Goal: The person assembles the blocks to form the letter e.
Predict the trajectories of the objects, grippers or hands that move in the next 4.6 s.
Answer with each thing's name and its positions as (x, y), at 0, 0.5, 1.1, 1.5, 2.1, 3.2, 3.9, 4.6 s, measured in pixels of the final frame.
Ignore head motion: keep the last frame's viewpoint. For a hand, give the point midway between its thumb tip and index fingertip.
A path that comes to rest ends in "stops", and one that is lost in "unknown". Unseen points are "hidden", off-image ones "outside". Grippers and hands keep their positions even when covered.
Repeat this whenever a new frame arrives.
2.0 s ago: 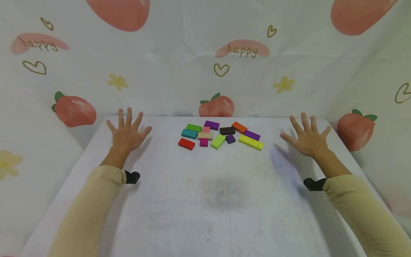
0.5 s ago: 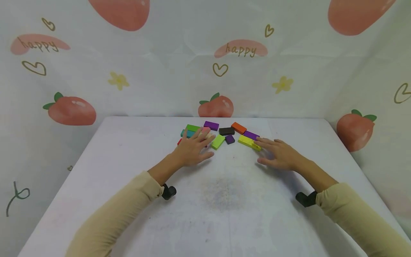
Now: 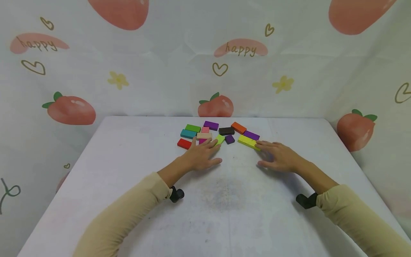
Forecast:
lime green block: (218, 141) (219, 142) (220, 155) (222, 159) (227, 168) (225, 173) stops
long yellow block: (250, 143) (250, 146) (253, 155) (253, 159) (252, 167) (247, 174) stops
left hand: (220, 153) (218, 155) (215, 168) (216, 173) (219, 180) (215, 186) unknown
right hand: (255, 155) (257, 158) (260, 166) (261, 170) (262, 177) (256, 184) stops

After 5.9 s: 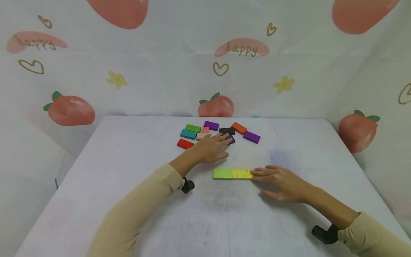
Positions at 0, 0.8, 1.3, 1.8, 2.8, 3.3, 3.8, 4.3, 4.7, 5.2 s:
small dark purple square block: (231, 140) (226, 143) (214, 152) (205, 163) (207, 175) (208, 175) (209, 174) (209, 175) hidden hidden
left hand: (229, 149) (222, 154) (209, 164) (198, 175) (198, 189) unknown

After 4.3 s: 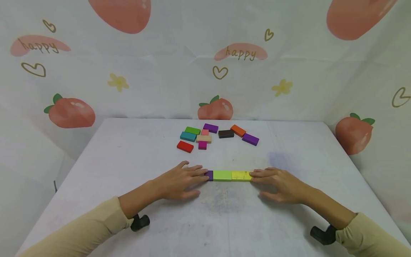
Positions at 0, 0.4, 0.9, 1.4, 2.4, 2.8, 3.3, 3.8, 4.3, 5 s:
purple rectangular block: (250, 139) (250, 139) (250, 139) (250, 139) (250, 139) (250, 140) (250, 140) (251, 145) (253, 152) (255, 160)
left hand: (202, 188) (209, 190) stops
right hand: (254, 189) (254, 189) (252, 183) (252, 150) (254, 135) (252, 136) (252, 137) (253, 143) (255, 152) (256, 161)

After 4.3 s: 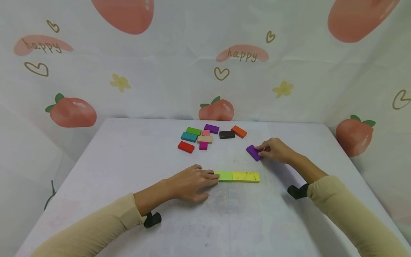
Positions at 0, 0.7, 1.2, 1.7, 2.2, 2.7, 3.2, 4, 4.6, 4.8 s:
purple rectangular block: (254, 153) (256, 161) stops
right hand: (256, 153) (257, 161) (258, 164) (258, 164) (258, 165) (258, 165) (257, 164) (248, 138) (242, 129) (241, 129)

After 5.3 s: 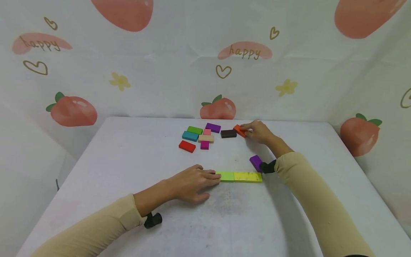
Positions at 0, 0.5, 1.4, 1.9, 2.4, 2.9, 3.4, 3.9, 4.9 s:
orange block: (241, 131) (242, 134) (245, 143) (245, 144) (244, 148) (244, 149) stops
right hand: (242, 131) (244, 134) (247, 144) (247, 145) (246, 148) (246, 151) (247, 152) (248, 152) (236, 136)

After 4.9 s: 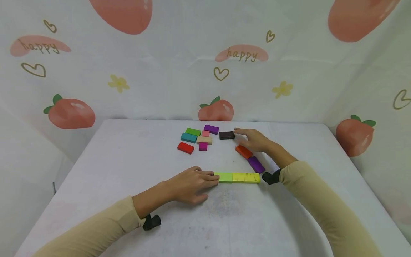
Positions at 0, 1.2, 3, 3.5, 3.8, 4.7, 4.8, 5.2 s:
black block: (227, 135) (225, 138) (226, 146) stops
right hand: (234, 137) (231, 138) (230, 145) (230, 145) (230, 145) (242, 155) (245, 158) (253, 168)

